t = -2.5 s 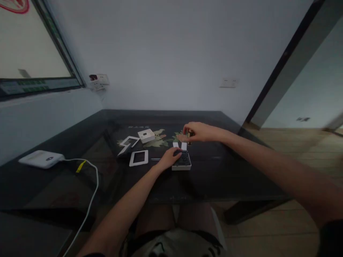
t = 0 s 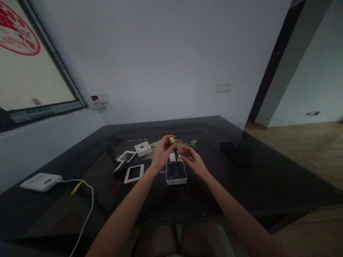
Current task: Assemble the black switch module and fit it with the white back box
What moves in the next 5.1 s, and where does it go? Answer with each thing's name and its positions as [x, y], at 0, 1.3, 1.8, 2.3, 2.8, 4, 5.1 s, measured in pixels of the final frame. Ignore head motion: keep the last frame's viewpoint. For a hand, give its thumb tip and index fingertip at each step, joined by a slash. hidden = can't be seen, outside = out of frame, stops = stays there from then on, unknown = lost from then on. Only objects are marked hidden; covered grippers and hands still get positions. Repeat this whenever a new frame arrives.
yellow and black screwdriver: [175, 147] [161, 150] [166, 148] [166, 150] [167, 149] [165, 151] [168, 149]
left hand: [176, 143]/[175, 137] [162, 146]/[160, 137] [168, 145]/[169, 140] [167, 145]/[172, 140] [170, 146]/[173, 139] [166, 147]/[171, 139] [169, 147]/[174, 138]
right hand: [181, 157]/[181, 148] [169, 183]/[168, 164] [171, 181]/[169, 163] stops

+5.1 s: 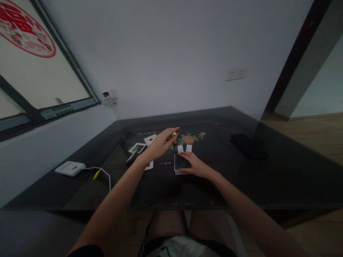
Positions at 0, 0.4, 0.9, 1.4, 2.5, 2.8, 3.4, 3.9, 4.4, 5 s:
left hand: [176, 139]/[181, 130] [177, 139]/[176, 135] [178, 139]/[177, 136] [176, 140]/[180, 134] [174, 140]/[180, 132] [178, 139]/[181, 134] [175, 141]/[181, 128] [176, 145]/[183, 131] [176, 147]/[181, 129] [174, 143]/[180, 131]

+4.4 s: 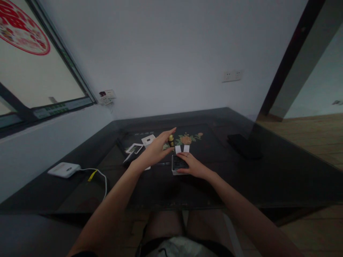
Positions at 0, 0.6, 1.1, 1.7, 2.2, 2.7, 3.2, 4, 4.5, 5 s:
yellow and black screwdriver: [172, 143] [171, 143] [172, 144] [153, 137] [162, 152] hidden hidden [166, 161] stops
black switch module: [181, 163] [181, 163] [181, 163] [181, 163] [181, 163] [181, 163] [181, 162] [179, 155] stops
left hand: [173, 147]/[178, 130] [172, 143]/[177, 131] [174, 146]/[179, 133] [158, 137]/[154, 134] [165, 152]/[165, 148] [172, 156]/[174, 153] [178, 173]/[178, 154] [177, 165]/[174, 147] [178, 165]/[175, 147] [178, 166]/[177, 148]
right hand: [177, 172]/[175, 155] [177, 172]/[175, 155] [177, 172]/[175, 155] [177, 172]/[175, 155] [182, 173]/[177, 156] [182, 171]/[178, 157] [182, 170]/[181, 159] [187, 149]/[186, 148] stops

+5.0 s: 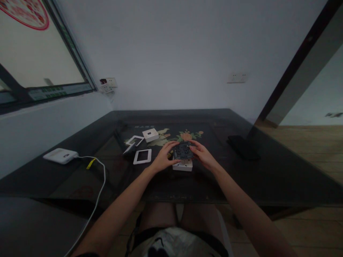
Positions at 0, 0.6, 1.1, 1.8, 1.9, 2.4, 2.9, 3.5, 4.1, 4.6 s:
left hand: [180, 160]/[180, 144] [182, 155]/[183, 148] [186, 150]/[186, 150] [173, 146]/[171, 148] [173, 145]/[170, 149] [176, 146]/[174, 150] [177, 147]/[175, 147] [177, 151]/[174, 144] [175, 147]/[176, 146] [153, 142]/[153, 142]
right hand: [189, 147]/[187, 142] [187, 151]/[185, 144] [187, 151]/[185, 145] [185, 153]/[185, 147] [186, 151]/[186, 145] [188, 148]/[188, 143] stops

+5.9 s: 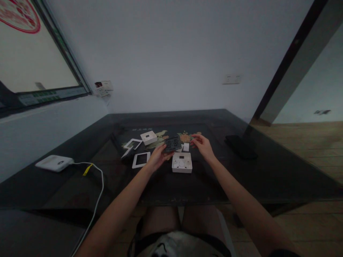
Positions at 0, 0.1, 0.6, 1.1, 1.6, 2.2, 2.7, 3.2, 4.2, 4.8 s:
white rocker plate: [186, 147] [186, 147] [187, 146] [178, 142] [177, 143] [175, 144] [175, 146] [176, 145] [176, 150] [175, 151]
left hand: [167, 145]/[169, 143] [164, 146]/[167, 143] [174, 152]/[171, 142] [174, 150]/[167, 139] [174, 150]/[166, 139] [177, 154]/[169, 138] stops
right hand: [192, 140]/[190, 136] [189, 144]/[187, 139] [187, 149]/[187, 143] [182, 148]/[181, 139] [180, 151]/[179, 139] [178, 154]/[176, 141] [178, 154]/[177, 141] [176, 153]/[179, 140] [179, 148]/[181, 143] [178, 148]/[182, 144]

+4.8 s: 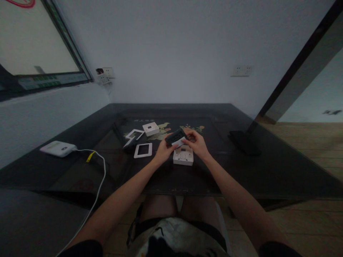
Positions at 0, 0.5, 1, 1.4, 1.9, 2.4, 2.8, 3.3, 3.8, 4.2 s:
black switch module: [175, 138] [166, 133] [170, 136] [171, 137] [173, 136] [177, 140] [177, 137] [180, 138] stops
white rocker plate: [178, 143] [171, 137] [172, 140] [172, 141] [176, 142] [179, 144] [177, 140] [180, 143] stops
white rocker plate: [182, 141] [182, 141] [184, 140] [185, 142] [192, 129] [179, 138] hidden hidden hidden hidden
left hand: [179, 145]/[175, 135] [168, 135]/[165, 132] [175, 141]/[170, 134] [173, 140]/[169, 132] [174, 140]/[170, 132] [178, 142]/[174, 134] [176, 142]/[174, 135] [176, 146]/[176, 139] stops
right hand: [181, 140]/[186, 137] [187, 138]/[185, 134] [185, 145]/[184, 142] [186, 144]/[185, 140] [195, 131]/[197, 128] [183, 138]/[184, 136] [182, 141]/[183, 139] [184, 142]/[183, 136] [184, 142]/[185, 140] [183, 144]/[185, 141]

